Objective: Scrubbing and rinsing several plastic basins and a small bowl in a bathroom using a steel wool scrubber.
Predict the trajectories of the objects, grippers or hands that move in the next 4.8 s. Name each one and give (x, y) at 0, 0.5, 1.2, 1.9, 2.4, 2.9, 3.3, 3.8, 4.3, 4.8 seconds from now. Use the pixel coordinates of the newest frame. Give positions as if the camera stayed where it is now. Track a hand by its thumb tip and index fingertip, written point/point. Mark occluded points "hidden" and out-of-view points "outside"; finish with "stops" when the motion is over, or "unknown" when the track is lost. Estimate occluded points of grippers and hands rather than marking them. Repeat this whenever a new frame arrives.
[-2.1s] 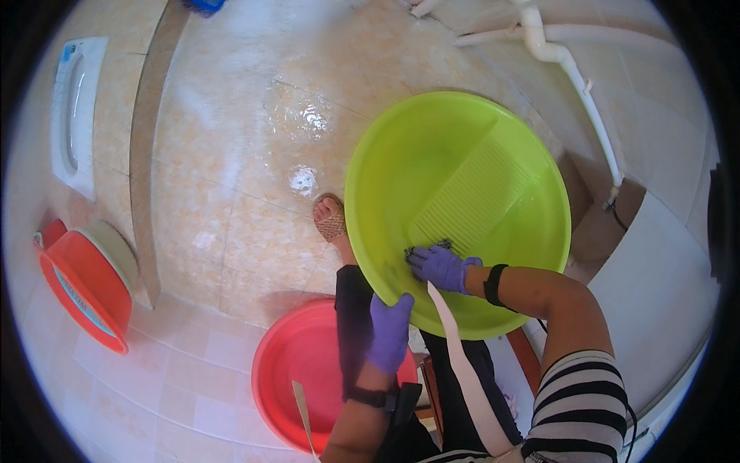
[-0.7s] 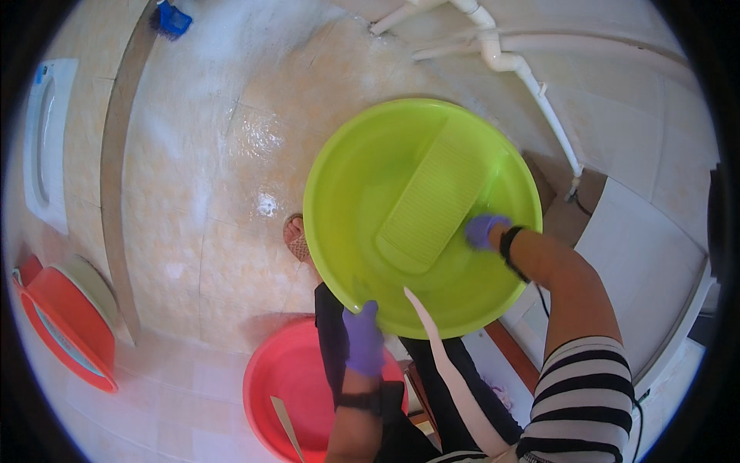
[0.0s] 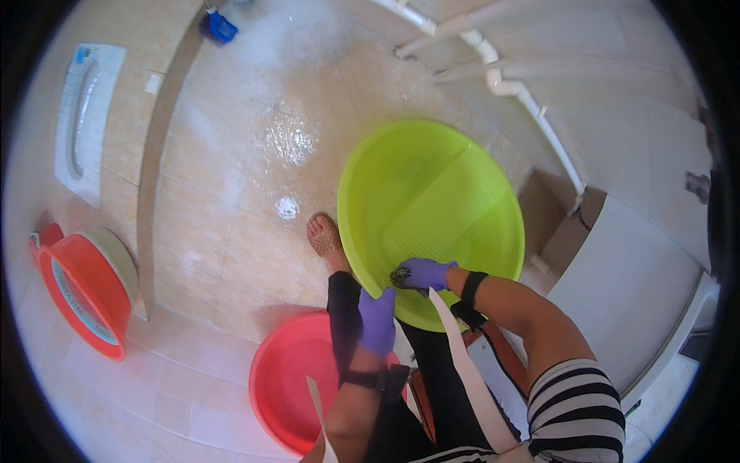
large lime-green washboard basin: (431, 223) (297, 150) (400, 96) (415, 166) (478, 155) (354, 176) (219, 197) (206, 244) (199, 274) (246, 239)
steel wool scrubber: (405, 277) (469, 226) (491, 264) (521, 205) (545, 219) (479, 283) (350, 299) (447, 302) (428, 342) (387, 382)
nested orange and blue-rimmed basins: (84, 296) (84, 296) (84, 296) (84, 296) (84, 296) (74, 290) (74, 303) (119, 353) (213, 206) (283, 172)
small pale green basin: (116, 259) (116, 259) (116, 259) (116, 259) (116, 259) (116, 259) (116, 259) (116, 259) (116, 259) (102, 241)
left hand: (389, 287)/(381, 271) (351, 210)/(314, 174) (459, 167)/(463, 161) (474, 182)/(477, 145) (153, 296)/(171, 296) (124, 306)/(129, 304) (166, 355)/(173, 340) (215, 377)/(223, 355) (166, 294)/(164, 286) (144, 249)/(142, 238)
right hand: (401, 279)/(401, 271) (468, 230)/(467, 204) (486, 265)/(485, 246) (508, 184)/(514, 165) (536, 193)/(535, 199) (454, 245)/(454, 218) (327, 256)/(330, 250) (425, 239)/(410, 234) (402, 298)/(394, 285) (399, 358)/(401, 346)

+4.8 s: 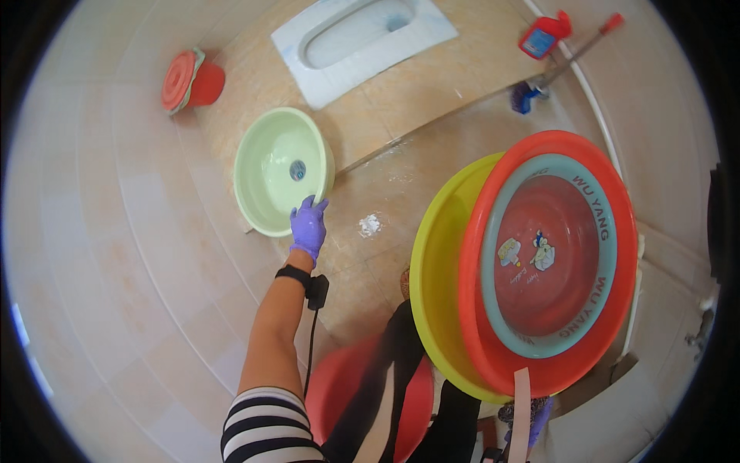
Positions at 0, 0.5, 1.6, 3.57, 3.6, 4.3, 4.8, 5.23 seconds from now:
large lime-green washboard basin: (442, 272) (435, 251) (437, 318) (499, 365) (499, 368) (523, 316) hidden hidden
steel wool scrubber: (516, 412) (500, 400) (474, 393) (492, 389) (493, 392) (516, 356) (520, 294) (528, 376)
nested orange and blue-rimmed basins: (548, 262) (547, 261) (555, 261) (578, 239) (578, 239) (415, 132) (292, 123) (240, 175)
small pale green basin: (284, 171) (440, 91) (506, 58) outside outside (415, 132) (293, 128) (229, 190)
left hand: (321, 213)/(325, 200) (417, 103)/(400, 56) (462, 40)/(460, 28) (330, 53)/(326, 29) (326, 52)/(323, 27) (340, 255)/(349, 190) (251, 237)/(256, 216) (264, 286)/(274, 265)
right hand: (538, 396)/(534, 390) (508, 383)/(506, 377) (494, 374)/(496, 368) (514, 372)/(513, 367) (515, 374)/(514, 369) (532, 313)/(530, 296) (524, 236)/(516, 214) (494, 275)/(490, 253)

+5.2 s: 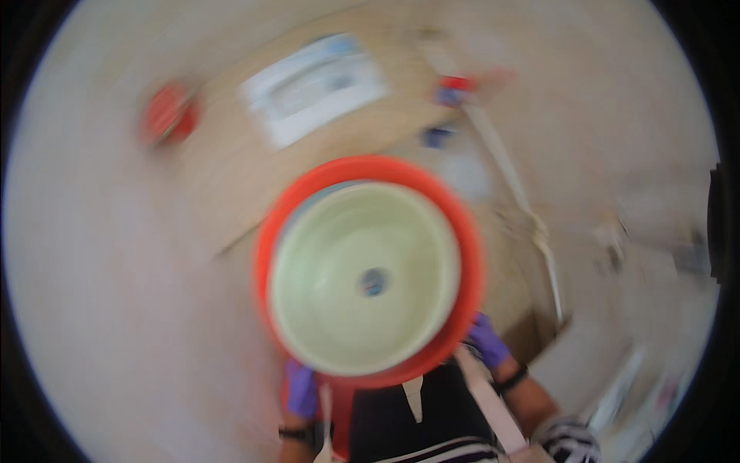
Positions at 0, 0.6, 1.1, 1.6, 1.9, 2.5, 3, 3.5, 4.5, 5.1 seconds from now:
steel wool scrubber: (488, 393) (488, 446) outside outside outside outside outside outside (498, 454) (506, 415)
large red basin: (335, 411) (335, 411) (335, 411) (335, 411) (335, 411) (360, 440) outside (431, 428) (499, 339) (500, 331)
nested orange and blue-rimmed basins: (369, 270) (562, 397) outside outside outside outside stops
small pale green basin: (364, 279) (499, 351) outside outside outside hidden hidden hidden hidden hidden
left hand: (330, 333)/(328, 316) (402, 375)/(392, 351) outside outside (554, 444)/(554, 434) (312, 428)/(307, 424) (330, 462)/(321, 460) (402, 425)/(395, 422) (441, 361)/(430, 353) (438, 355)/(424, 347)
right hand: (476, 334)/(473, 322) (501, 425)/(505, 414) outside outside outside (531, 457)/(524, 454) outside (526, 455)/(521, 459) (515, 446)/(507, 444) (517, 410)/(512, 401)

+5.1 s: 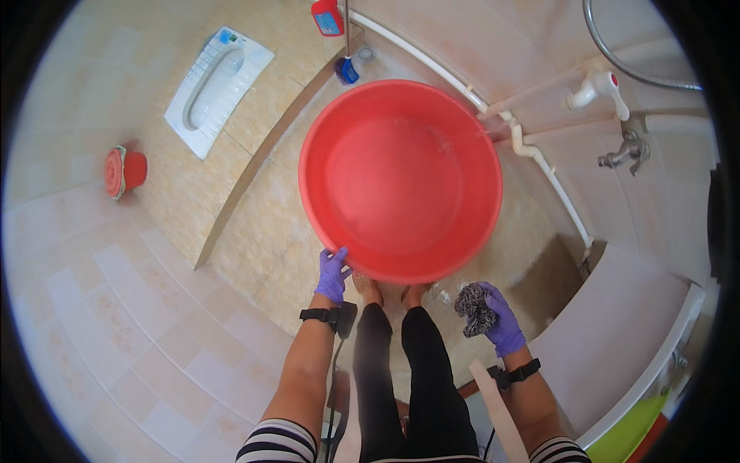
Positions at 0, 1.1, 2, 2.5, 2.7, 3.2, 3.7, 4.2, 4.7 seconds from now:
steel wool scrubber: (476, 309) (448, 275) (542, 235) (536, 222) (533, 220) (546, 222) (464, 223) (426, 256) (462, 156)
large red basin: (400, 182) (397, 184) (390, 170) (395, 169) (393, 169) (393, 170) (398, 173) (373, 184) (368, 187)
left hand: (344, 247)/(334, 246) (337, 251)/(331, 250) (319, 237)/(310, 225) (323, 236)/(317, 223) (321, 235)/(316, 225) (322, 232)/(317, 224) (328, 227)/(321, 218) (297, 213)/(286, 195) (306, 212)/(292, 190)
right hand: (491, 295)/(481, 282) (466, 278)/(461, 257) (544, 233)/(552, 232) (538, 217)/(543, 217) (533, 215)/(537, 214) (550, 219)/(555, 214) (468, 228)/(459, 219) (436, 258)/(420, 252) (460, 167)/(452, 157)

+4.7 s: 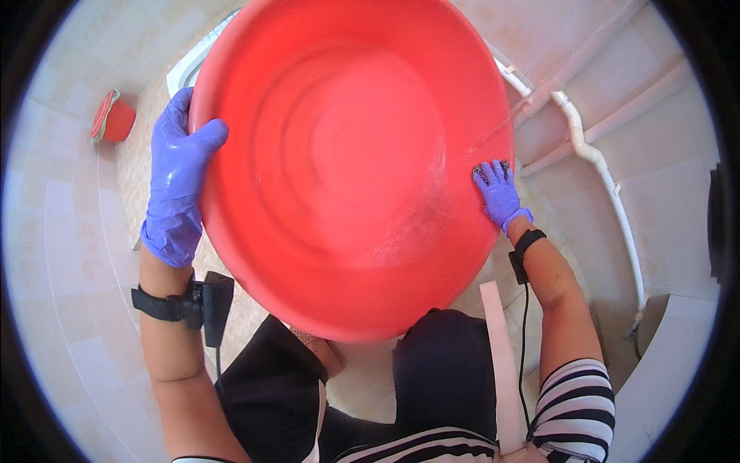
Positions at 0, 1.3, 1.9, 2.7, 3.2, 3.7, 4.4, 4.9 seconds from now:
steel wool scrubber: (490, 172) (424, 283) (311, 269) (502, 210) (471, 266) (435, 285) (377, 273) (447, 185)
large red basin: (353, 160) (345, 171) (355, 169) (370, 164) (360, 203) (372, 186) (333, 158) (334, 158)
left hand: (223, 123)/(221, 93) (219, 150)/(209, 134) (234, 148)/(225, 140) (233, 132)/(223, 121) (244, 178)/(228, 165) (296, 269)/(298, 260) (213, 153)/(191, 131) (200, 125)/(182, 90)
right hand: (486, 187)/(477, 172) (435, 284)/(412, 264) (302, 276)/(295, 238) (493, 230)/(481, 224) (477, 283)/(460, 275) (436, 301)/(423, 288) (392, 294)/(362, 267) (447, 205)/(434, 186)

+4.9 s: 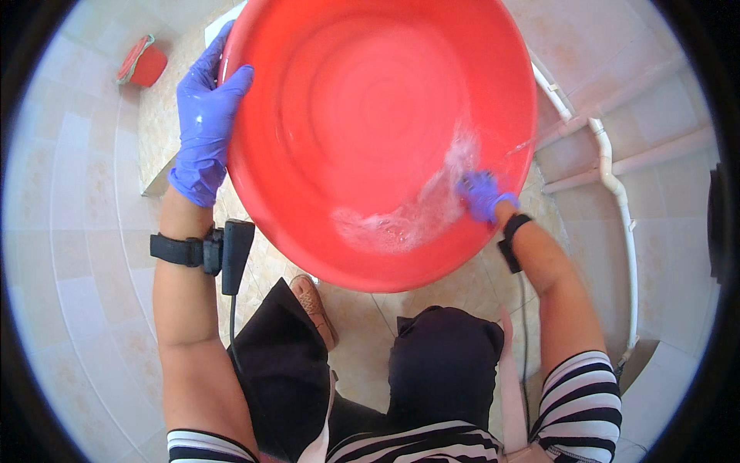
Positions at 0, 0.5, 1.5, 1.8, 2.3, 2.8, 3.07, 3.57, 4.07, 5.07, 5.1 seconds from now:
steel wool scrubber: (472, 185) (435, 242) (511, 231) (506, 239) (462, 269) (363, 256) (465, 229) (418, 248) (503, 208) (496, 224) (497, 225)
large red basin: (379, 127) (383, 142) (399, 150) (398, 170) (388, 166) (371, 138) (374, 140) (377, 144) (385, 138) (409, 142) (412, 142)
left hand: (251, 64)/(239, 29) (257, 87)/(247, 51) (274, 93)/(268, 80) (280, 163)/(276, 157) (309, 253)/(309, 244) (264, 152)/(240, 116) (251, 110)/(233, 77) (259, 92)/(242, 57) (257, 85)/(241, 54) (343, 227)/(339, 220) (343, 225)/(340, 219)
right hand: (468, 205)/(459, 184) (436, 247)/(419, 232) (515, 251)/(496, 234) (513, 258)/(494, 244) (467, 291)/(448, 272) (370, 288)/(352, 248) (471, 255)/(453, 235) (403, 255)/(401, 246) (505, 225)/(490, 207) (501, 238)/(482, 224) (500, 242)/(480, 227)

